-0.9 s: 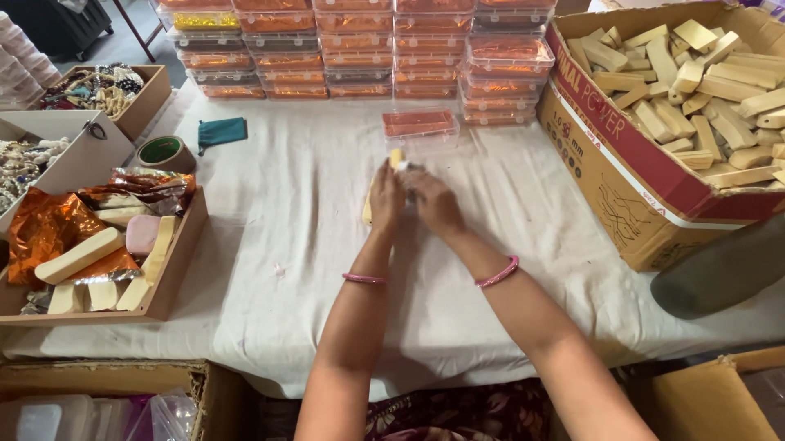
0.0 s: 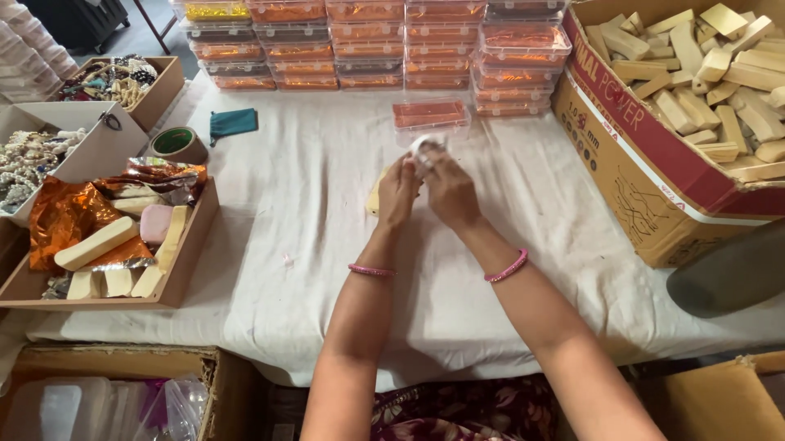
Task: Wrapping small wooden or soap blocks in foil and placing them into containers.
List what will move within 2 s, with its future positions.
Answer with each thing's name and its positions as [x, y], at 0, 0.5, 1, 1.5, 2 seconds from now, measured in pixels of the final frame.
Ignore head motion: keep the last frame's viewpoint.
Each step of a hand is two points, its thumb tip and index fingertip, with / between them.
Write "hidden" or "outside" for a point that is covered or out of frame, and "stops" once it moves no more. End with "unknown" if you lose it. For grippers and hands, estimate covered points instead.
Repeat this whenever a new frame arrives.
pale wooden block: [391, 159] [380, 157] [407, 164] [426, 177] [424, 171]
small white wiping cloth: [427, 149] [395, 179] [415, 159] [445, 143] [440, 143]
left hand: [408, 159]/[416, 153] [367, 150]/[371, 139] [400, 156]/[399, 143] [426, 164]/[427, 152] [418, 162]/[416, 153]
right hand: [424, 176]/[415, 163] [412, 194]/[397, 183] [429, 178]/[417, 162] [446, 164]/[441, 140] [440, 167]/[428, 151]

